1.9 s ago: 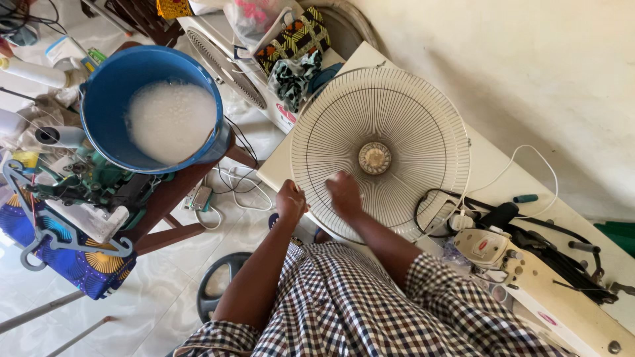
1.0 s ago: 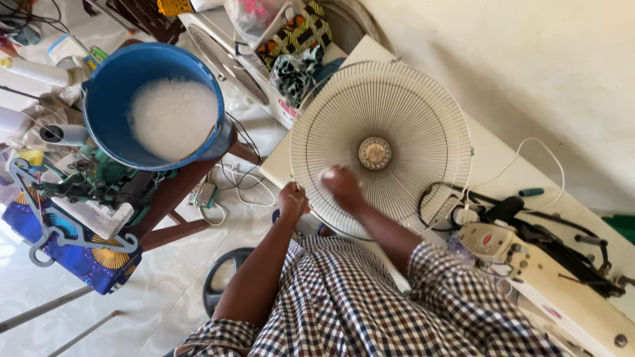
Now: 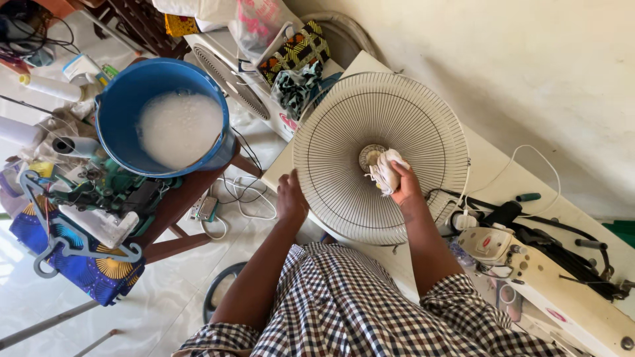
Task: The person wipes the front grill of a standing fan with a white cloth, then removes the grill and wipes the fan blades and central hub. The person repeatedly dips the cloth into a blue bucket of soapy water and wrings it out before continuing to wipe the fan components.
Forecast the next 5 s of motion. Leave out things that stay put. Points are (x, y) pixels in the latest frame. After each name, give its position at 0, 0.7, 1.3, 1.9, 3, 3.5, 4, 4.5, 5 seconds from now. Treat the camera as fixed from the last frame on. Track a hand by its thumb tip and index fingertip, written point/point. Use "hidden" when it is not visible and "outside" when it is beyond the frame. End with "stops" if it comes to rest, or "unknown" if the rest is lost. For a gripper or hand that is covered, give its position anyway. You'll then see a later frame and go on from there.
round wire fan grill: (380, 159) (393, 164) (434, 160) (402, 113) (401, 136) (393, 135) (390, 126) (377, 117) (376, 122)
white cloth: (388, 171) (415, 167) (551, 182) (463, 159) (374, 65) (412, 140) (402, 163) (394, 121) (389, 63)
left hand: (300, 196)/(293, 171) (334, 215)/(321, 201) (409, 141)/(367, 131) (348, 61)/(333, 91) (327, 91)/(313, 114) (322, 93)/(307, 118) (306, 94)/(295, 122) (282, 111)/(278, 140) (277, 121)/(273, 149)
right hand: (394, 160)/(390, 152) (436, 162)/(413, 151) (611, 190)/(552, 133) (475, 158)/(476, 135) (366, 104)/(370, 75) (402, 154)/(412, 132) (393, 174)/(397, 150) (387, 142)/(391, 109) (383, 91)/(389, 54)

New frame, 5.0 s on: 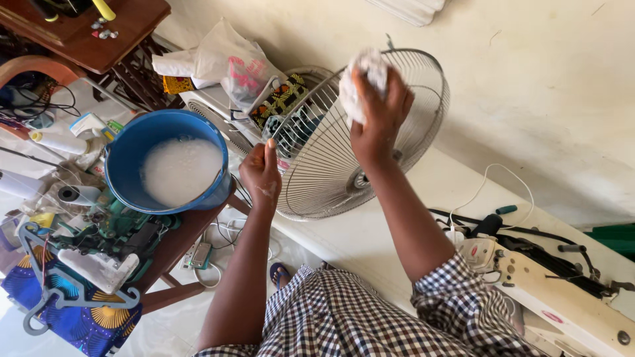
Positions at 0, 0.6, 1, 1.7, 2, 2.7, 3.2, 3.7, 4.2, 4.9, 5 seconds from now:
round wire fan grill: (357, 137) (358, 135) (350, 130) (356, 148) (360, 142) (362, 126) (358, 120) (372, 114) (370, 120) (359, 117) (352, 117)
white cloth: (361, 85) (381, 79) (394, 138) (395, 81) (396, 76) (401, 125) (379, 165) (383, 123) (380, 100) (374, 141) (376, 147)
left hand: (271, 142)/(268, 167) (270, 142)/(270, 166) (258, 143)/(264, 164) (323, 108)/(309, 100) (347, 86)/(327, 108) (329, 74)/(321, 91) (303, 80)/(300, 100) (293, 99)/(294, 120) (283, 114)/(287, 132) (263, 128)/(274, 142) (257, 133)/(269, 148)
right hand: (359, 108)/(359, 77) (378, 104)/(378, 72) (394, 144)/(403, 124) (384, 86)/(398, 66) (386, 89)/(404, 64) (391, 141)/(403, 126) (369, 164)/(376, 149) (374, 137)/(376, 114) (377, 120)/(377, 95) (369, 149)/(368, 128) (374, 155)/(373, 135)

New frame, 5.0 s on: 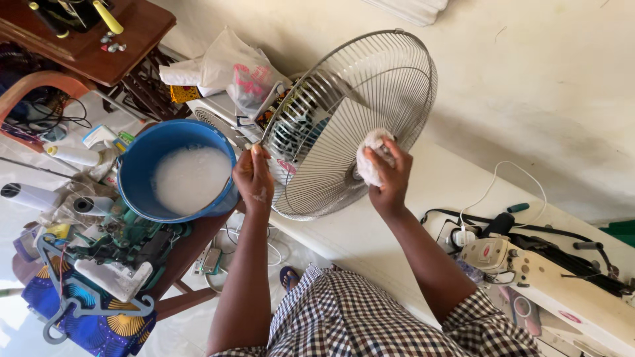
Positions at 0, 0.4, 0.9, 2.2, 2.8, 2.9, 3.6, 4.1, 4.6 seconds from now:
round wire fan grill: (349, 126) (355, 134) (347, 138) (365, 137) (362, 135) (362, 138) (367, 143) (356, 136) (376, 140)
white cloth: (374, 156) (352, 74) (348, 109) (377, 137) (379, 119) (382, 151) (410, 83) (370, 178) (376, 96)
left hand: (255, 146)/(268, 160) (257, 157)/(267, 163) (313, 97)/(315, 83) (301, 120)/(303, 118) (293, 125)/(295, 125) (290, 129)/(291, 128) (329, 111)/(319, 107) (346, 88)/(343, 90) (333, 101)/(334, 99)
right hand: (372, 163)/(370, 144) (350, 99)/(353, 63) (340, 123)/(348, 115) (367, 141)/(372, 130) (372, 126)/(379, 111) (373, 153)/(377, 143) (398, 88)/(413, 66) (363, 182)/(366, 170) (373, 111)/(374, 91)

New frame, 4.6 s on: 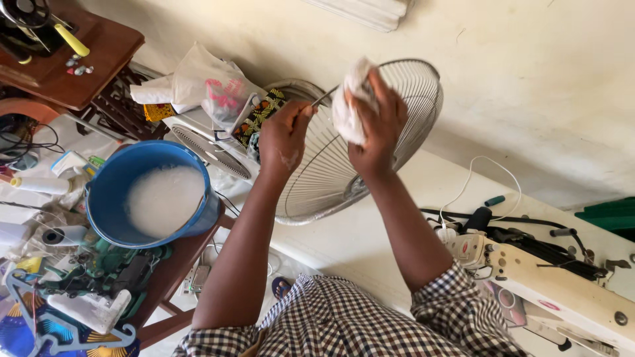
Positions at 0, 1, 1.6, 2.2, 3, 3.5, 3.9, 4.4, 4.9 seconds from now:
round wire fan grill: (355, 144) (348, 148) (343, 145) (338, 160) (342, 148) (341, 154) (332, 144) (337, 152) (355, 158)
white cloth: (352, 101) (365, 162) (374, 166) (341, 110) (364, 133) (379, 99) (362, 171) (365, 164) (379, 84)
left hand: (311, 107)/(312, 106) (284, 128)/(281, 125) (269, 136)/(270, 135) (310, 124)/(310, 112) (296, 121)/(298, 111) (295, 122)/(298, 115) (273, 124)/(277, 119) (268, 138)/(274, 128) (274, 149)/(276, 144)
right hand: (351, 115)/(350, 97) (361, 173)/(366, 158) (368, 171)/(378, 156) (339, 119)/(347, 107) (357, 148)/(360, 131) (372, 119)/(380, 97) (356, 174)/(361, 160) (352, 171)/(360, 155) (371, 99)/(379, 74)

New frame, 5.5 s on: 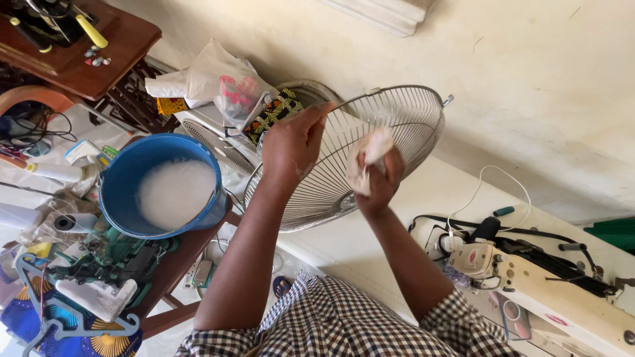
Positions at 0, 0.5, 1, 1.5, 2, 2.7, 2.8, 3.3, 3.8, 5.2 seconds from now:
round wire fan grill: (345, 159) (349, 153) (347, 154) (355, 144) (379, 137) (342, 124) (343, 129) (344, 124) (351, 130) (339, 135)
white cloth: (368, 159) (383, 117) (414, 122) (393, 170) (415, 76) (367, 170) (377, 162) (361, 170) (337, 146) (354, 157)
left hand: (326, 114)/(331, 102) (319, 116)/(325, 101) (322, 116)/(331, 104) (323, 114)/(328, 100) (303, 131)/(305, 127) (276, 125)/(280, 135) (279, 124)/(280, 130) (280, 123)/(283, 129) (283, 127)/(285, 134) (268, 140)/(271, 150)
right hand: (356, 162)/(365, 163) (378, 135)/(385, 118) (398, 137)/(412, 117) (388, 176)/(398, 161) (405, 91)/(411, 64) (367, 182)/(365, 167) (374, 171)/(377, 155) (359, 178)/(360, 170) (322, 156)/(327, 153) (348, 160)/(350, 154)

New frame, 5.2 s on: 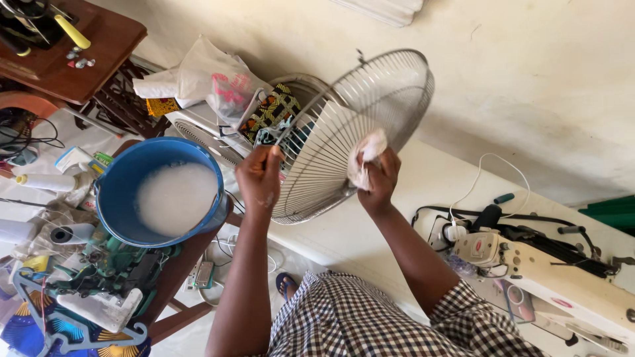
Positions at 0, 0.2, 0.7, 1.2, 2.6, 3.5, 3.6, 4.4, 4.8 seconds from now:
round wire fan grill: (349, 138) (348, 136) (358, 145) (354, 147) (348, 149) (349, 152) (340, 142) (349, 150) (347, 150)
white cloth: (365, 159) (384, 163) (401, 75) (416, 109) (359, 111) (372, 165) (376, 165) (388, 152) (382, 156)
left hand: (277, 147)/(280, 157) (268, 146)/(272, 154) (288, 136)/(280, 147) (334, 108)/(347, 88) (306, 121)/(315, 103) (286, 130)/(291, 116) (272, 123)/(273, 108) (276, 135)/(279, 121) (275, 136)/(277, 120)
right hand: (359, 163)/(361, 156) (383, 164)/(387, 151) (391, 76)/(399, 62) (402, 128)/(437, 99) (347, 126)/(356, 112) (364, 168)/(369, 157) (376, 173)/(379, 157) (411, 129)/(418, 128) (370, 166)/(399, 143)

